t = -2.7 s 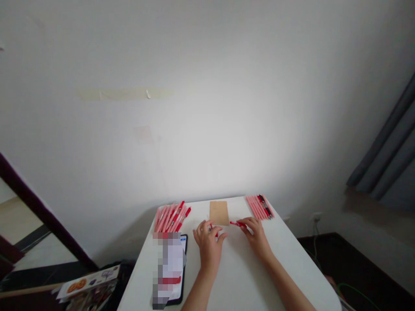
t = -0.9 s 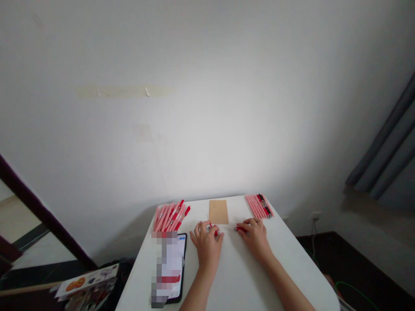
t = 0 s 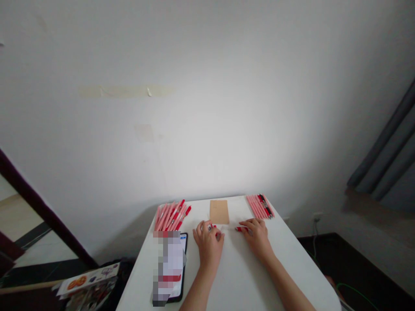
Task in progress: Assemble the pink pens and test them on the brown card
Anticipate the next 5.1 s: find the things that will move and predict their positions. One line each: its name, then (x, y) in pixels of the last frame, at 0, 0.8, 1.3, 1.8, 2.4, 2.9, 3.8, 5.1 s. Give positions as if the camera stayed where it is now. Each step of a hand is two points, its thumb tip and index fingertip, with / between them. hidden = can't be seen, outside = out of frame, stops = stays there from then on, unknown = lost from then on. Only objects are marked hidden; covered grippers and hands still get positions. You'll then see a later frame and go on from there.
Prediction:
left hand: (221, 235)/(221, 236) (225, 234)/(227, 234) (225, 234)/(227, 232) (219, 233)/(222, 230) (217, 231)/(219, 229) stops

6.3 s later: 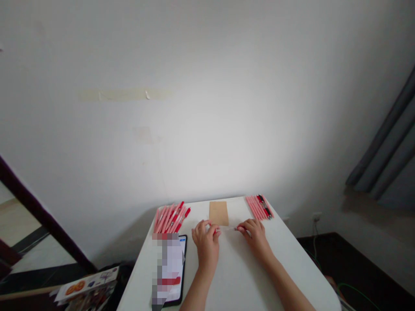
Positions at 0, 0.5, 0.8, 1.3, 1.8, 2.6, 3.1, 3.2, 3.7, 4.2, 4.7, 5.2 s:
red pen grip sleeve: (215, 233) (216, 233) (215, 233) (215, 234) (215, 233) (215, 233) (215, 232) (214, 231) (214, 232) (216, 230) (216, 225) (215, 224)
left hand: (217, 231)/(219, 230) (216, 231)/(219, 231) (216, 231)/(219, 230) (217, 231)/(219, 231) (216, 230)/(217, 231) (215, 230)/(217, 229) (217, 231)/(217, 229) (217, 231)/(216, 228) (214, 235)/(213, 232) (213, 232)/(214, 233) (210, 228)/(212, 226) (210, 227)/(211, 225)

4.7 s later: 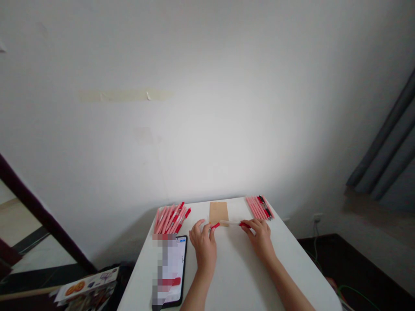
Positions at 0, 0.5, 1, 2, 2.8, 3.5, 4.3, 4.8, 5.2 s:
red pen grip sleeve: (216, 225) (216, 225) (216, 227) (223, 230) (225, 224) (224, 224) (225, 223) (227, 221) (232, 217)
left hand: (211, 229)/(212, 226) (210, 227)/(212, 225) (209, 228)/(212, 225) (217, 230)/(219, 228) (214, 235)/(211, 237) (212, 235)/(211, 237) (210, 235)/(212, 236) (205, 232)/(209, 232) (205, 232)/(209, 232)
right hand: (242, 226)/(241, 223) (242, 226)/(240, 224) (242, 226)/(240, 224) (239, 228)/(237, 226) (242, 227)/(239, 223) (241, 227)/(239, 223) (242, 226)/(240, 223) (244, 224)/(242, 222) (250, 222)/(248, 219)

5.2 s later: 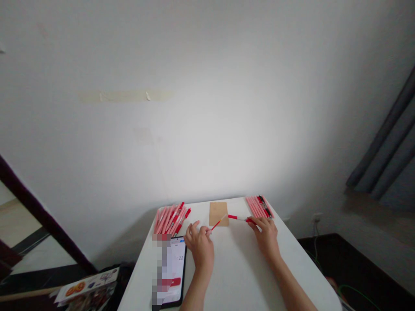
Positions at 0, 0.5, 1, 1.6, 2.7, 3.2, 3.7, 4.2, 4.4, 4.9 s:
clear pen barrel with red cap: (245, 219) (247, 221) (248, 221) (245, 224) (241, 226) (240, 227) (240, 227) (243, 224) stops
red pen grip sleeve: (233, 217) (234, 217) (235, 220) (233, 228) (229, 229) (228, 230) (227, 229) (230, 225) stops
red ink refill: (217, 225) (217, 225) (217, 227) (223, 231) (221, 231) (221, 230) (220, 230) (222, 225) stops
left hand: (205, 232)/(209, 232) (205, 232)/(210, 232) (205, 232)/(210, 232) (209, 233)/(216, 234) (219, 232)/(220, 229) (218, 231)/(221, 231) (218, 231)/(221, 231) (211, 231)/(212, 226) (210, 232)/(211, 228) (210, 233)/(210, 233)

